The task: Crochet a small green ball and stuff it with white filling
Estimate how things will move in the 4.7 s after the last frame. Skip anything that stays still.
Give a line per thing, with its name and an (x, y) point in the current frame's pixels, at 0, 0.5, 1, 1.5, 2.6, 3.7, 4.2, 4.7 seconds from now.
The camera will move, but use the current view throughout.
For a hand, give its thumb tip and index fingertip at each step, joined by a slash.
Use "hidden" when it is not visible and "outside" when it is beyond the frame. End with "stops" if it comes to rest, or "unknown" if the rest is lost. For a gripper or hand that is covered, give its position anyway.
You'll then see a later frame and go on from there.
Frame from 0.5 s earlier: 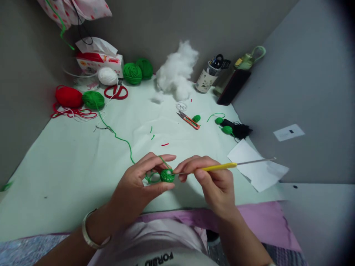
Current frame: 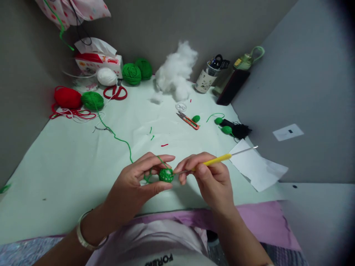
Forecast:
small green crocheted ball: (166, 175) (165, 176) (166, 172) (177, 175) (164, 169) (173, 178) (169, 176) (169, 175)
yellow-handled crochet hook: (215, 160) (224, 174) (221, 212) (193, 220) (186, 204) (215, 166) (219, 161) (225, 204)
left hand: (174, 183)/(174, 159) (172, 183)/(175, 160) (172, 176)/(170, 151) (183, 180)/(175, 154) (172, 169)/(168, 150) (181, 183)/(173, 154) (176, 179)/(176, 160) (172, 176)/(176, 157)
right hand: (198, 165)/(188, 171) (192, 173)/(180, 175) (185, 187)/(172, 180) (172, 188)/(169, 187) (176, 179)/(166, 166) (194, 167)/(185, 169) (201, 165)/(190, 171) (188, 184)/(176, 182)

